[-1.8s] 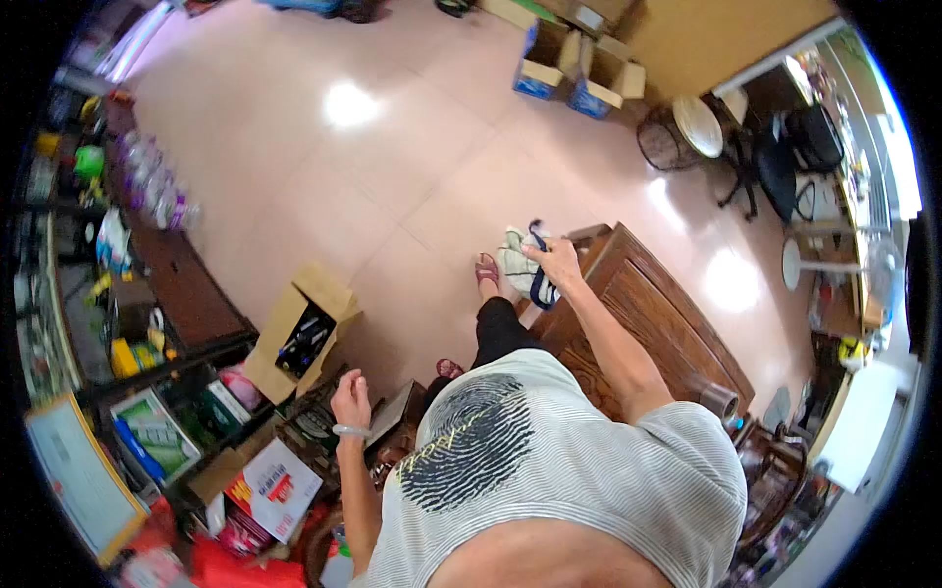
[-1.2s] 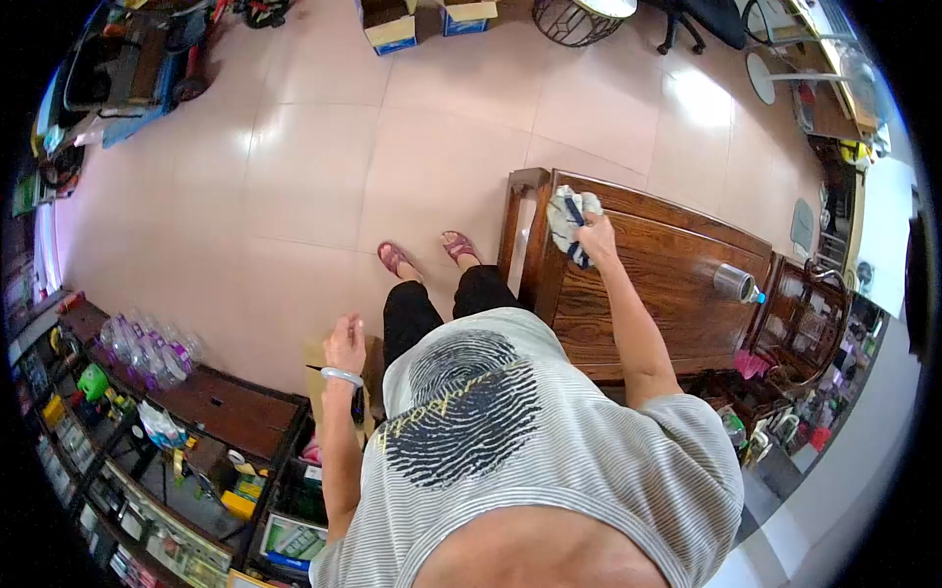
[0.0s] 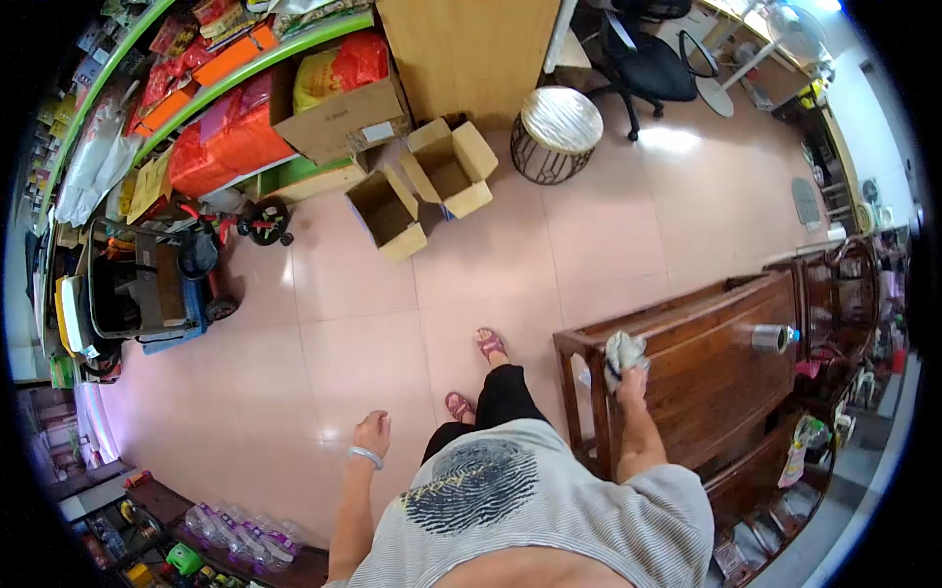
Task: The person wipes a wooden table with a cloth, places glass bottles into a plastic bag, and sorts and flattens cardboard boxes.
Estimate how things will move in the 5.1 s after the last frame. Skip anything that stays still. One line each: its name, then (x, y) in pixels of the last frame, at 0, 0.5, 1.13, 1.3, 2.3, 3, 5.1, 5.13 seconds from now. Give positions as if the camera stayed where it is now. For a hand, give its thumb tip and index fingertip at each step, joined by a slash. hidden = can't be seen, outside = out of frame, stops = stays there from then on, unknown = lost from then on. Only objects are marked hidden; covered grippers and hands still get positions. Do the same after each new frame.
small open cardboard box with blue print: (387, 213) (387, 213) (387, 213) (387, 213) (387, 213) (387, 213) (360, 227) (354, 231)
left hand: (388, 422)/(385, 417) (400, 372)/(396, 370) unknown
right hand: (625, 377)/(624, 371) (625, 390)/(625, 380) (551, 294)/(554, 286) (542, 314)/(545, 308) (541, 328)/(545, 322) (485, 200)/(487, 200) (359, 237)/(366, 236) (352, 243)/(359, 242)

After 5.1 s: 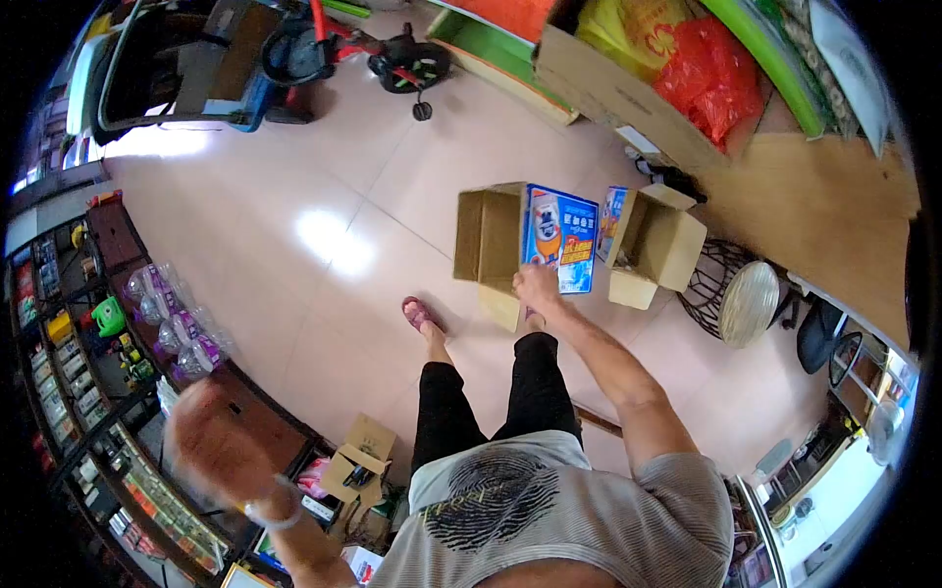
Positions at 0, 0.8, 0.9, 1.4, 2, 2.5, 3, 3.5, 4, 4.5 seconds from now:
small open cardboard box with blue print: (523, 243) (153, 302) (138, 279) (94, 263) (79, 178) (79, 154) (119, 111) (114, 95) stops
left hand: (203, 451)/(194, 400) (167, 342)/(177, 338) (148, 326)/(158, 323) (101, 304)/(109, 302) (71, 209)/(74, 208) (75, 184)/(79, 183) (81, 158)/(85, 157) (82, 132)/(86, 132) (81, 124)/(85, 123) (79, 125)/(82, 123)
right hand: (515, 280)/(522, 281) (170, 290)/(181, 294) (155, 249)/(164, 251) (106, 219)/(111, 214) (102, 153)/(106, 154) (89, 143)/(93, 143) (128, 109)/(132, 107) (119, 104)/(122, 105) (100, 45)/(101, 40) (108, 37)/(109, 33)

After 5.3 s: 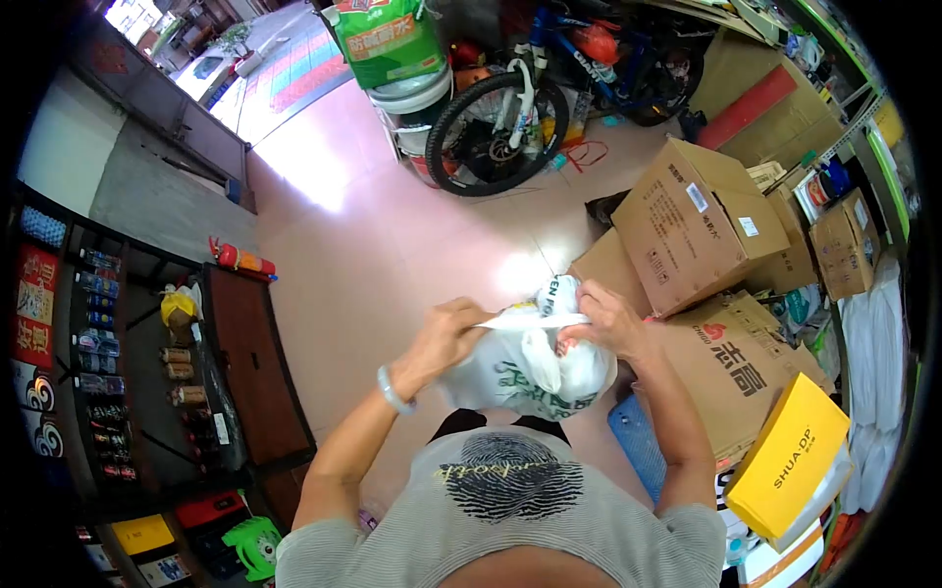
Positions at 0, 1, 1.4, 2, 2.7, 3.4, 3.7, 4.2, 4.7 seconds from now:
white plastic bag with yellow and green print: (530, 357) (511, 360) (553, 371) (509, 378) (573, 389) (555, 360) (560, 362) (580, 358) (567, 352)
bunch of silver drink cans: hidden (512, 346) (513, 362) (514, 383) hidden hidden hidden (536, 313) (544, 319)
left hand: (482, 328)/(489, 319) (457, 322)/(464, 327) (543, 352)/(541, 346) (505, 349)/(509, 358) (530, 344)/(531, 338) (524, 315)/(527, 329) (516, 331)/(516, 335) (532, 346)/(538, 349) (518, 337)/(520, 335)
right hand: (569, 329)/(588, 310) (563, 368)/(568, 357) (535, 382)/(540, 370) (548, 385)/(535, 386) (599, 399)/(603, 398) (566, 348)/(570, 348) (576, 343)/(579, 344) (606, 351)/(611, 352) (601, 355)/(605, 354)

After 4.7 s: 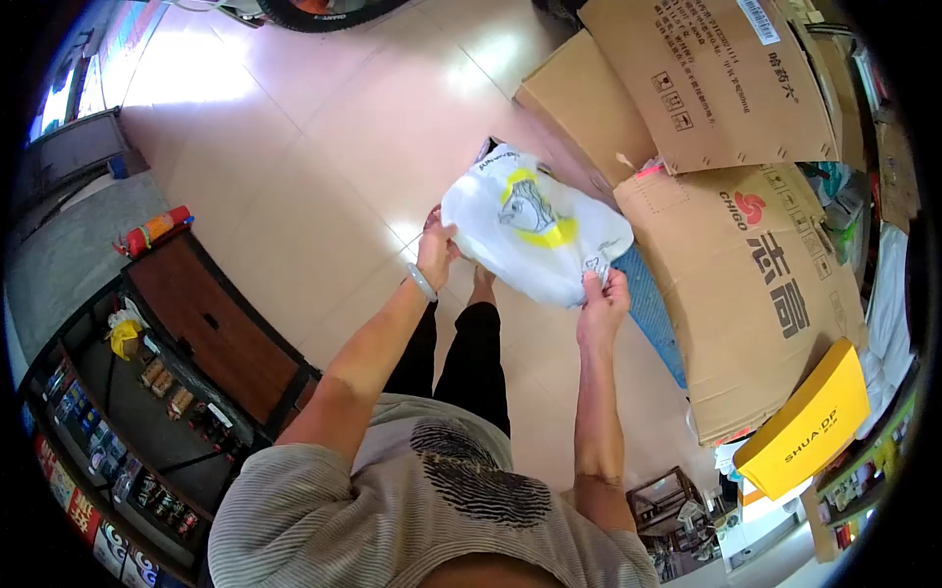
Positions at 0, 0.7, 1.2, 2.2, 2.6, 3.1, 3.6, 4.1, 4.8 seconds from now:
white plastic bag with yellow and green print: (536, 228) (536, 270) (516, 310) (324, 347) (268, 337) (265, 316) (258, 306) (248, 294) (292, 310)
bunch of silver drink cans: (497, 189) (523, 190) stops
left hand: (456, 231)/(459, 221) (478, 287)/(478, 278) (456, 296)/(469, 281) (193, 359)/(213, 333) (173, 333)/(183, 322) (166, 313)/(176, 307) (162, 284)/(174, 274) (131, 307)/(145, 296) (158, 319)/(172, 310)
right hand: (590, 276)/(597, 272) (537, 340)/(546, 336) (515, 387)/(524, 390) (336, 405)/(332, 393) (499, 390)/(505, 386) (485, 391)/(493, 386) (507, 417)/(511, 415) (492, 403)/(498, 399) (581, 426)/(581, 422)

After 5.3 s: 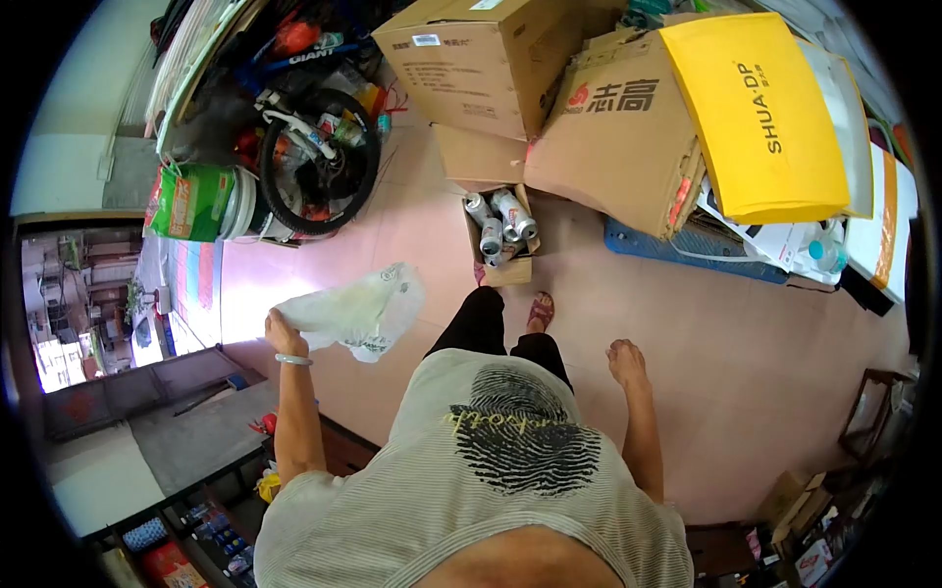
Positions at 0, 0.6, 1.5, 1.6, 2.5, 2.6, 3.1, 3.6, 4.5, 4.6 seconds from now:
white plastic bag with yellow and green print: (356, 313) (388, 270) (476, 254) (502, 262) (581, 396) (604, 427) (588, 585) (652, 557) (811, 500) (807, 509)
left hand: (272, 309)/(281, 307) (293, 278)/(302, 277) (419, 231)/(424, 234) (438, 241)/(442, 244) (480, 293)/(494, 269) (540, 321)/(565, 301) (594, 492)/(594, 492) (668, 515)/(667, 512) (801, 522)/(801, 520) (810, 518)/(811, 516)
right hand: (611, 350)/(613, 349) (617, 361)/(618, 360) (610, 358)/(613, 356) (606, 349)/(612, 346) (586, 438)/(588, 433) (583, 469)/(584, 467) outside (657, 583)/(660, 582) (793, 514)/(792, 516) (797, 515)/(799, 515)

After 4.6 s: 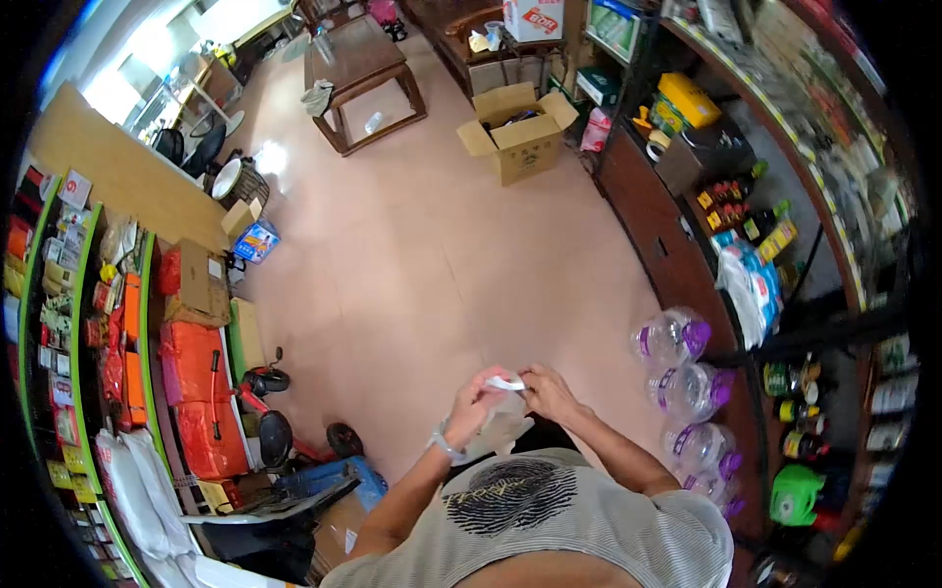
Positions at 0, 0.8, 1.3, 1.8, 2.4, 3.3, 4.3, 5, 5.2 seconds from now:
white plastic bag with yellow and green print: (493, 419) (374, 97) (411, 47) (395, 15) outside outside outside (370, 6) (379, 17)
left hand: (498, 394)/(496, 370) (395, 180)/(392, 173) (401, 91)/(406, 100) (371, 63)/(368, 65) (399, 19)/(391, 24) outside outside (373, 5)/(375, 5) (378, 12)/(379, 14)
right hand: (518, 395)/(516, 379) (373, 93)/(371, 99) (403, 5)/(401, 9) outside outside outside outside (367, 6)/(368, 9) (382, 16)/(384, 18)

